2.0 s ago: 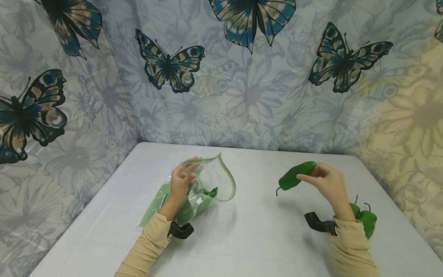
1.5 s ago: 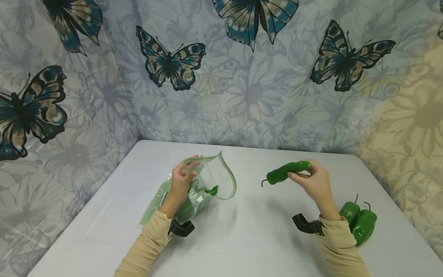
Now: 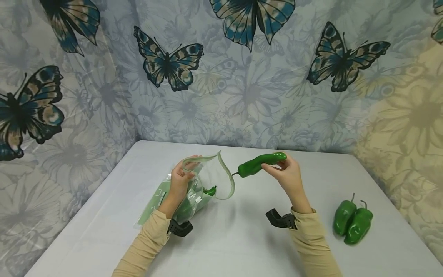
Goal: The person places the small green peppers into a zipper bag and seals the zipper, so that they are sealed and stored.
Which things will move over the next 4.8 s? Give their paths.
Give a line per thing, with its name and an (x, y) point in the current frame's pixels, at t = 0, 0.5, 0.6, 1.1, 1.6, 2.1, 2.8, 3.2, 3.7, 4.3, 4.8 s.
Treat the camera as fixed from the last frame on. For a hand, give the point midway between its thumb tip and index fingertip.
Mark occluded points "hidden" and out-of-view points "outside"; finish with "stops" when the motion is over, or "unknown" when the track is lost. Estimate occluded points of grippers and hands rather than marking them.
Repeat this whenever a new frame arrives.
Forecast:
slender green pepper: (260, 162) (251, 162) (254, 161) (261, 157) (244, 163) (225, 171) (211, 180) (209, 181) (206, 189) stops
right hand: (272, 161) (261, 161) (264, 160) (271, 157) (255, 162) (238, 169) (228, 174) (228, 175) (223, 183) (224, 189) (223, 190)

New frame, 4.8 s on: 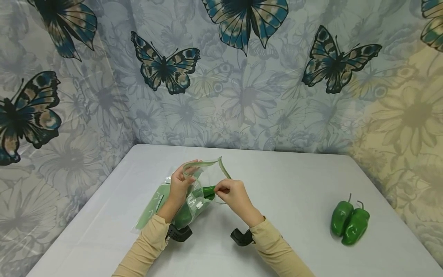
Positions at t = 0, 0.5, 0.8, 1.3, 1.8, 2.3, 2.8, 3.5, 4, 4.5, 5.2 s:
right hand: (221, 192) (230, 190) (241, 196) (256, 202) (287, 186) (327, 170) (345, 178) (349, 190) unknown

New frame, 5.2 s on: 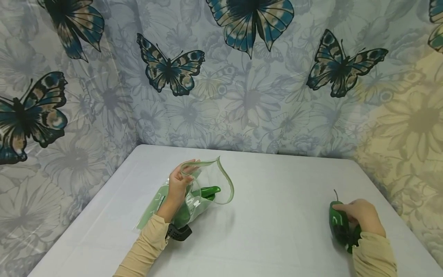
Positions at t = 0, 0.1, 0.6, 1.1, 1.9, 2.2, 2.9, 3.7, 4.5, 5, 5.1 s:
tapered green pepper: (338, 220) (337, 218) (336, 215) (336, 204) (328, 195) (325, 194) (313, 193) (301, 194) (293, 189) (284, 182) (282, 181)
right hand: (349, 213) (348, 210) (348, 200) (349, 191) (338, 191) (334, 190) (320, 192) (309, 193) (303, 185) (299, 181) (298, 181)

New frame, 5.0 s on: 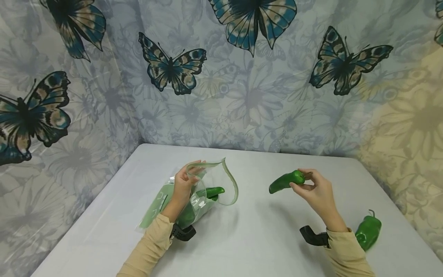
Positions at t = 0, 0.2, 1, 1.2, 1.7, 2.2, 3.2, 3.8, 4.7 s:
tapered green pepper: (287, 181) (284, 180) (270, 175) (262, 171) (247, 168) (228, 180) (216, 190) (212, 194) (212, 195)
right hand: (302, 180) (301, 180) (291, 177) (282, 173) (268, 167) (247, 177) (230, 189) (225, 191) (229, 188)

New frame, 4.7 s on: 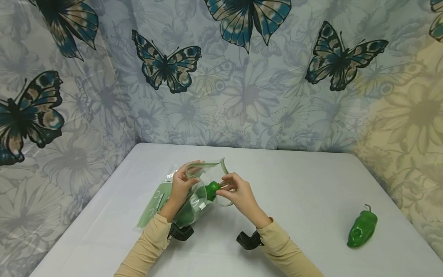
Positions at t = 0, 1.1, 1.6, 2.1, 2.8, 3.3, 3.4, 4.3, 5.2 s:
tapered green pepper: (208, 193) (204, 191) (203, 193) (201, 196) stops
right hand: (225, 186) (225, 182) (221, 192) (217, 195) (218, 195) (230, 191) (234, 190) (318, 177) (378, 182)

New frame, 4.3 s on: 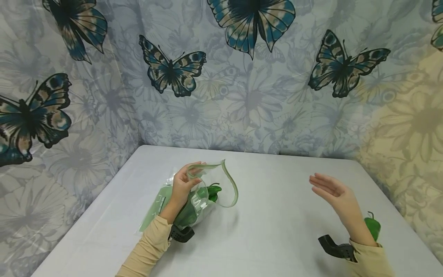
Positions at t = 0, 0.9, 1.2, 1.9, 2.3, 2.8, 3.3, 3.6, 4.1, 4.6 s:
plump green pepper: (372, 229) (372, 229) (372, 229) (372, 229) (366, 238) (366, 238) (365, 229) (359, 220) (353, 215) (340, 206)
right hand: (321, 181) (381, 188) (393, 196) unknown

